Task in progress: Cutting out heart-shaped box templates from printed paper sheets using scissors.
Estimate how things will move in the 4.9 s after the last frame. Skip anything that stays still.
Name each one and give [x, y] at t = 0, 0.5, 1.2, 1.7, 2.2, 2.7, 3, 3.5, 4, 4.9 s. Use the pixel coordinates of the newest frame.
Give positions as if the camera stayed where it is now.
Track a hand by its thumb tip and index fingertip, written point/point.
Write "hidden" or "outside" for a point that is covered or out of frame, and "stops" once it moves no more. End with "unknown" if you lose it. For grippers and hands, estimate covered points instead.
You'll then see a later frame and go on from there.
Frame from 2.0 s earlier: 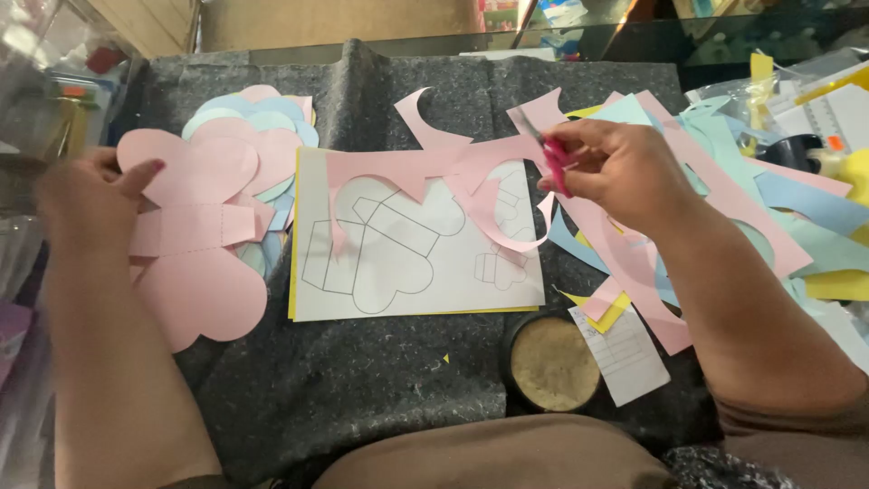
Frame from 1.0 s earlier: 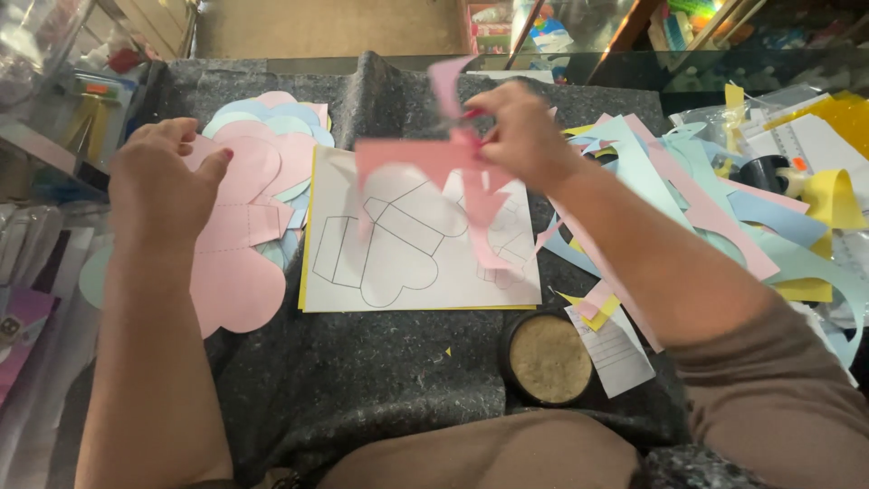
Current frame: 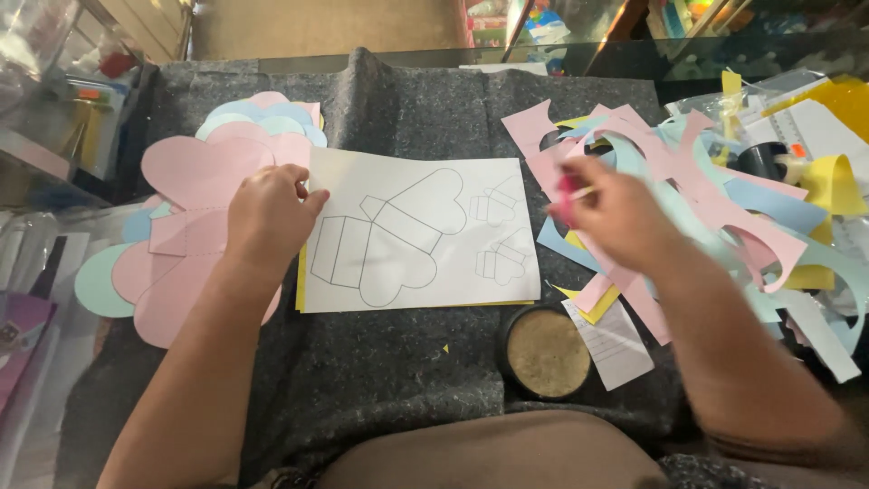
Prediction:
pink-handled scissors: [563, 193] [538, 186] [567, 155] [518, 200] [595, 135] [613, 131] [639, 119] [562, 194] stops
white printed template sheet: [421, 231] [426, 228] [406, 95] [424, 86] [500, 87] [466, 137] [424, 121] [372, 96] [374, 102] [375, 106]
left hand: [322, 199]/[305, 179] [348, 226]/[337, 218] [327, 139]/[330, 155] [351, 175]/[355, 170] [449, 233]/[428, 192] [433, 212]/[427, 233] [403, 191]/[406, 189] [385, 177]/[390, 195] [381, 190]/[382, 189] [379, 196]/[381, 194]
right hand: [572, 210]/[558, 171] [529, 208]/[536, 174] [551, 164]/[550, 152] [511, 218]/[496, 184] [572, 153]/[606, 112] [594, 162]/[630, 98] [607, 144]/[641, 94] [556, 221]/[552, 197] [553, 217]/[548, 197] [551, 214]/[552, 193]

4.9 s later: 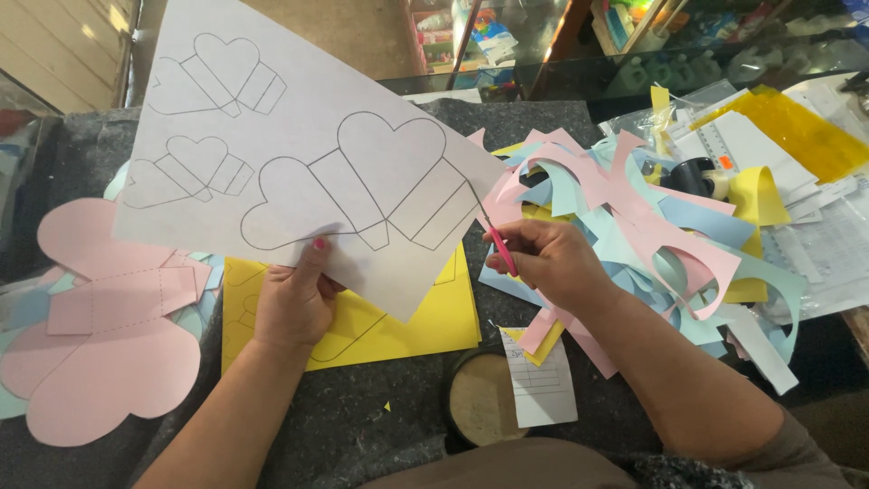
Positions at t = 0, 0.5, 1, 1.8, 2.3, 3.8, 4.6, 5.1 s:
white printed template sheet: [301, 159] [305, 159] [325, 162] [333, 165] [328, 167] [321, 172] [328, 176] [328, 176]
left hand: [318, 248]/[322, 244] [322, 244]/[326, 245] [330, 247]/[332, 245] [334, 252]/[336, 256] [329, 257]/[329, 255] [322, 258]/[317, 246] [332, 256]/[329, 253] [330, 257]/[326, 246]
right hand: [489, 260]/[490, 238] [493, 265]/[488, 243] [499, 259]/[490, 241] [497, 265]/[495, 240] [500, 267]/[496, 239] stops

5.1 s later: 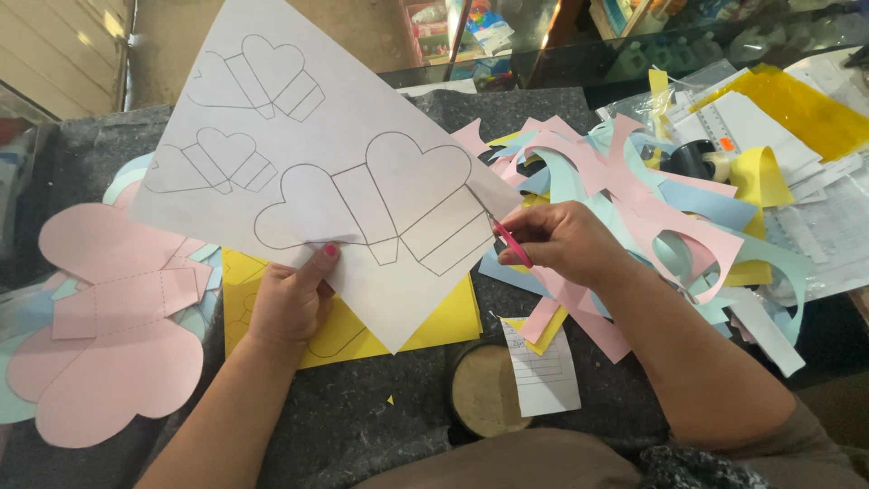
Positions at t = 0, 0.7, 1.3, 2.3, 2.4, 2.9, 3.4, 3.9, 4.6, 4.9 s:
pink-handled scissors: [501, 231] [520, 254] [515, 166] [527, 172] [529, 172] [529, 169] [524, 170] [520, 173] [511, 184] [523, 244]
white printed template sheet: [323, 171] [351, 176] [374, 203] [385, 209] [384, 210] [383, 212] [372, 208] [365, 195] [342, 171] [340, 168]
left hand: [328, 253]/[324, 242] [352, 248]/[351, 260] [392, 283]/[383, 280] [405, 301]/[410, 306] [408, 304]/[407, 290] [404, 301]/[406, 289] [396, 295]/[409, 318] [381, 288]/[385, 284] [351, 278]/[350, 258] [352, 272]/[346, 250]
right hand: [505, 259]/[500, 234] [500, 261]/[510, 260] [519, 255]/[531, 257] [542, 268]/[552, 273] [531, 246]/[542, 251] [529, 238]/[541, 247] [528, 241]/[529, 228] [528, 244]/[527, 241] [526, 243]/[515, 236] [524, 240]/[517, 229]

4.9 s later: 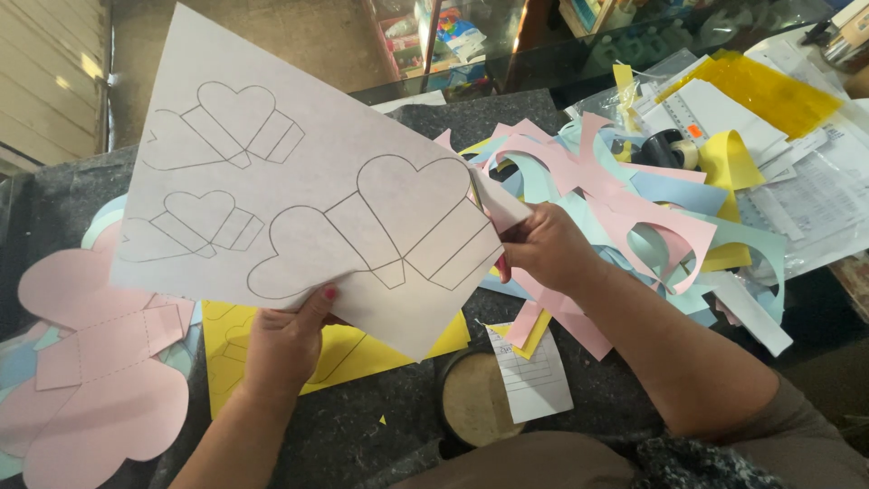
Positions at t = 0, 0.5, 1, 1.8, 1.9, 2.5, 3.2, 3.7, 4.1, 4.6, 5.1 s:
pink-handled scissors: [497, 253] [493, 227] [496, 227] [490, 237] [489, 238] [486, 247] [482, 263] [476, 267] [477, 273] [477, 278] [477, 282]
white printed template sheet: [310, 194] [316, 205] [315, 208] [279, 181] [276, 180] [284, 179] [312, 200] [310, 207] [317, 212] [322, 225] [328, 238]
left hand: [330, 296]/[323, 274] [329, 308]/[320, 286] [322, 307]/[303, 277] [289, 286]/[286, 258] [288, 287]/[285, 256] [261, 274]/[261, 249] [276, 281]/[276, 249] [263, 284]/[268, 255] [257, 284]/[262, 264] stops
right hand: [497, 249]/[490, 239] [491, 254]/[491, 234] [490, 254]/[487, 227] [489, 263]/[496, 244] [489, 267]/[492, 248] [485, 277]/[488, 256] [485, 298]/[487, 276] [487, 299]/[493, 277] [487, 305]/[491, 280] [492, 308]/[489, 280] [494, 314]/[487, 287]

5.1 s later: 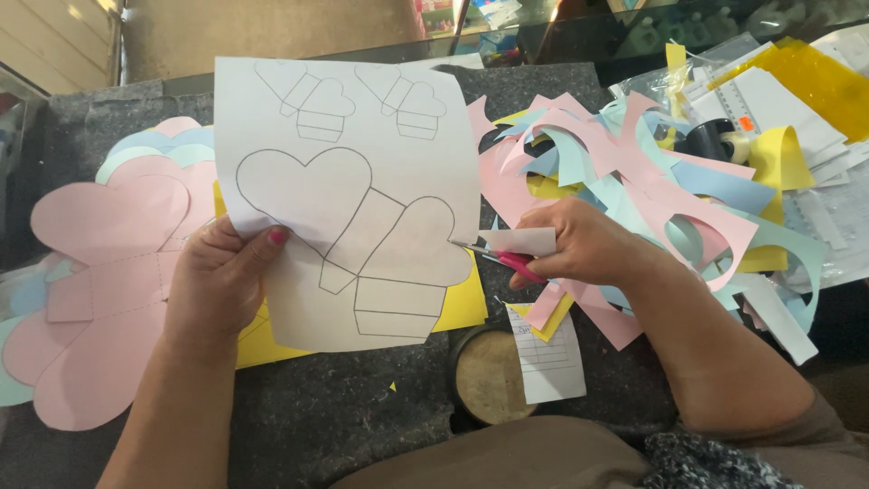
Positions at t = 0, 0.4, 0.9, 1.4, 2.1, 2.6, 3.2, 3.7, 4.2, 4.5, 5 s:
pink-handled scissors: [502, 258] [502, 261] [504, 271] [502, 268] [525, 251] [528, 251] [533, 249] [526, 245] [528, 244] stops
white printed template sheet: [353, 198] [352, 196] [369, 211] [378, 219] [385, 187] [386, 184] [380, 183] [366, 172] [372, 191] [378, 197] [382, 211]
left hand: [279, 237]/[286, 224] [283, 234]/[290, 222] [294, 237]/[301, 225] [305, 237]/[314, 227] [352, 271]/[349, 243] [361, 283]/[360, 247] [352, 274]/[351, 236] [349, 270]/[342, 225] [341, 281]/[336, 241] [347, 278]/[343, 238] [345, 287]/[344, 245]
right hand: [516, 292]/[512, 264] [518, 301]/[511, 271] [520, 315]/[511, 285] [522, 304]/[519, 269] [518, 256]/[503, 225] [516, 253]/[502, 222] [535, 242]/[518, 213] [513, 245]/[517, 231] [509, 251]/[507, 228] [515, 256]/[514, 240] [512, 251]/[508, 229]

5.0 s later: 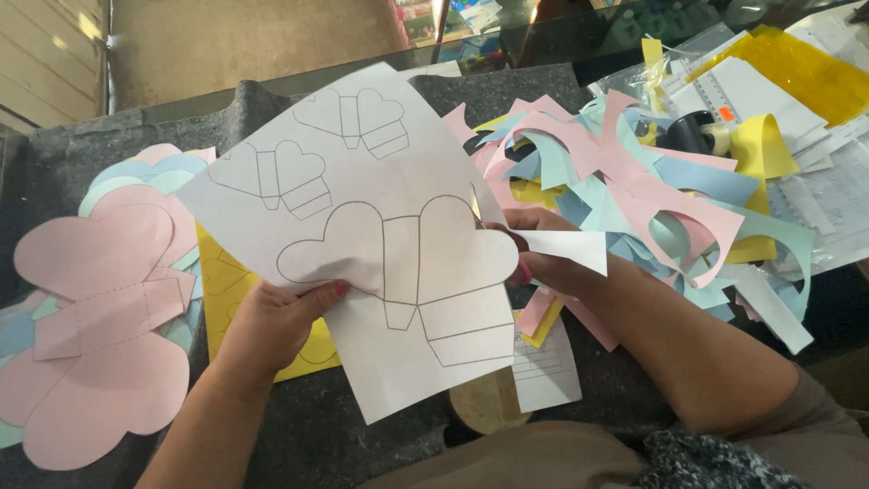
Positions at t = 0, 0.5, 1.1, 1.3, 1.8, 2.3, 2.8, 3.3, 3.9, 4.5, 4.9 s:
pink-handled scissors: [516, 258] [501, 243] [492, 240] [490, 246] [490, 253] [491, 255] [490, 252] [507, 211] [487, 241] [492, 268] [486, 254]
white printed template sheet: [367, 228] [358, 226] [351, 229] [345, 234] [343, 241] [335, 232] [338, 220] [417, 166] [365, 148] [372, 151] [380, 166]
left hand: [334, 308]/[331, 265] [326, 308]/[327, 265] [317, 306]/[314, 261] [308, 310]/[306, 272] [309, 308]/[306, 278] [290, 304]/[285, 270] [278, 280]/[272, 253] [177, 324]/[311, 242] [310, 268]/[306, 253] [307, 273]/[300, 253] [321, 279]/[312, 263]
right hand: [496, 262]/[491, 240] [487, 264]/[488, 248] [495, 276]/[489, 246] [499, 279]/[489, 246] [502, 285]/[488, 252] [502, 293]/[487, 257] [500, 294]/[488, 261] [508, 246]/[515, 229] [486, 278]/[482, 244] [501, 291]/[488, 287] [494, 279]/[475, 268]

